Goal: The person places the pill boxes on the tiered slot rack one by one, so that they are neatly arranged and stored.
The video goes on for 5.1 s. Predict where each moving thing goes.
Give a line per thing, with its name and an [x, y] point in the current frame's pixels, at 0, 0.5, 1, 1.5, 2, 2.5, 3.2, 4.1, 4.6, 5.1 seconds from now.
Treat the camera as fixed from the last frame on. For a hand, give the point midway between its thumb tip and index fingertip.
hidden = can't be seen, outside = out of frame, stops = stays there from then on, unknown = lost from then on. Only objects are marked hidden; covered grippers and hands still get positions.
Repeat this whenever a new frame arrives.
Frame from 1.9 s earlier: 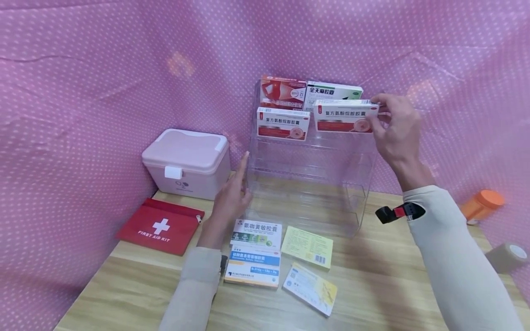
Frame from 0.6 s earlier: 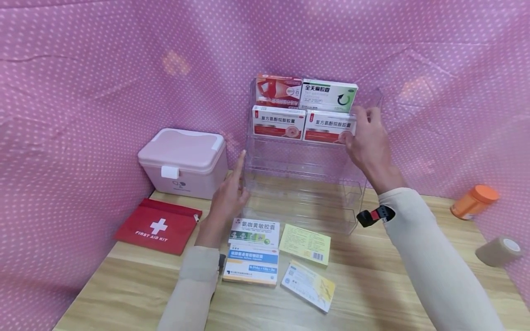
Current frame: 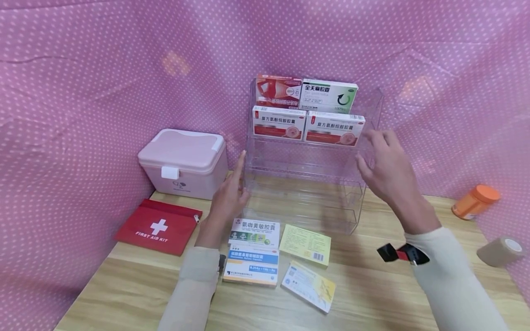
small white and yellow pill box: [309, 287] [309, 287] [309, 287] [308, 285] [324, 280] [326, 279] [316, 269] [322, 210] [319, 160] [310, 155]
right hand: [356, 146] [356, 220] [335, 275] [317, 289] [331, 281] [335, 280] [327, 260] [339, 211] [337, 161] [324, 154]

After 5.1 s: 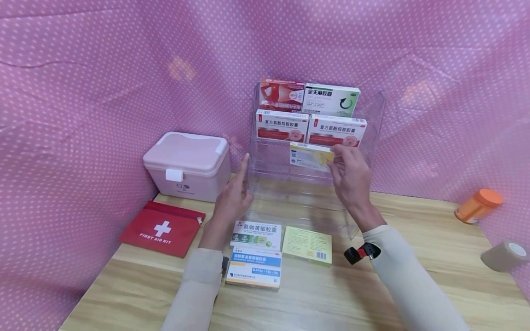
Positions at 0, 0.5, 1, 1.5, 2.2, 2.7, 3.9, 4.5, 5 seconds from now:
small white and yellow pill box: [313, 157] [294, 160] [278, 159] stops
pale yellow-green pill box: [307, 245] [307, 245] [307, 245] [307, 245] [307, 245] [308, 244] [328, 251] [323, 257] [315, 258]
right hand: [326, 157] [308, 157] [292, 155] [291, 158] [322, 205] [325, 253] [339, 249] [332, 249] [326, 244]

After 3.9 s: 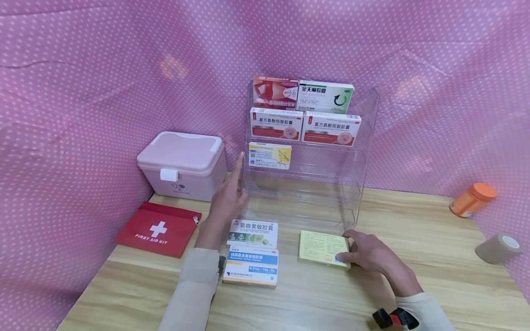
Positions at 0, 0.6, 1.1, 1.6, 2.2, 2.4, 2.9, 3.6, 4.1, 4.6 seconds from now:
pale yellow-green pill box: [325, 248] [319, 254] [311, 255] [312, 242] [327, 202] [334, 179] [336, 147] [324, 154] [317, 157] [315, 156]
right hand: [335, 246] [329, 246] [322, 241] [325, 231] [344, 197] [352, 177] [355, 146] [341, 148] [333, 152] [335, 149]

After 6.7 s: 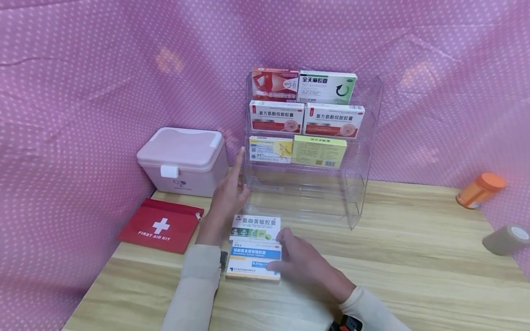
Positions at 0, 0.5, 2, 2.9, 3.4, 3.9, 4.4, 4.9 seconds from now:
blue and white pill box: [254, 259] [274, 268] [293, 264] [296, 235] [300, 206] [307, 183] [309, 169] [298, 177]
right hand: [268, 252] [287, 253] [301, 249] [309, 221] [317, 199] [326, 180] [327, 167] [313, 174]

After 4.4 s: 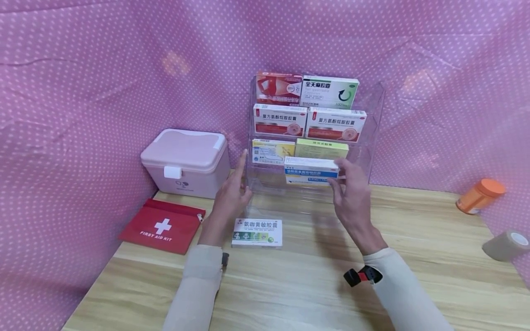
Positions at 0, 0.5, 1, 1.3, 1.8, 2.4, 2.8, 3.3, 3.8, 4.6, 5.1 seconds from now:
blue and white pill box: [311, 172] [300, 180] [278, 178] [274, 178] stops
white pill box with green picture strip: [258, 233] [258, 233] [258, 233] [258, 233] [258, 233] [257, 232] [261, 235] [288, 245] [300, 249] [312, 235] [343, 172]
right hand: [329, 170] [315, 177] [294, 175] [290, 175] [291, 177] [274, 234] [277, 237] [302, 238] [313, 244] [329, 227] [364, 173]

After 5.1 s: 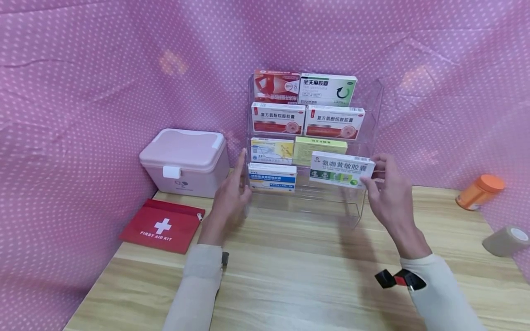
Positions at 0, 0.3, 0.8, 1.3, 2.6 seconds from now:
white pill box with green picture strip: [341, 170] [336, 165] [323, 179] stops
right hand: [363, 170] [358, 162] [344, 171] [342, 176] [341, 180]

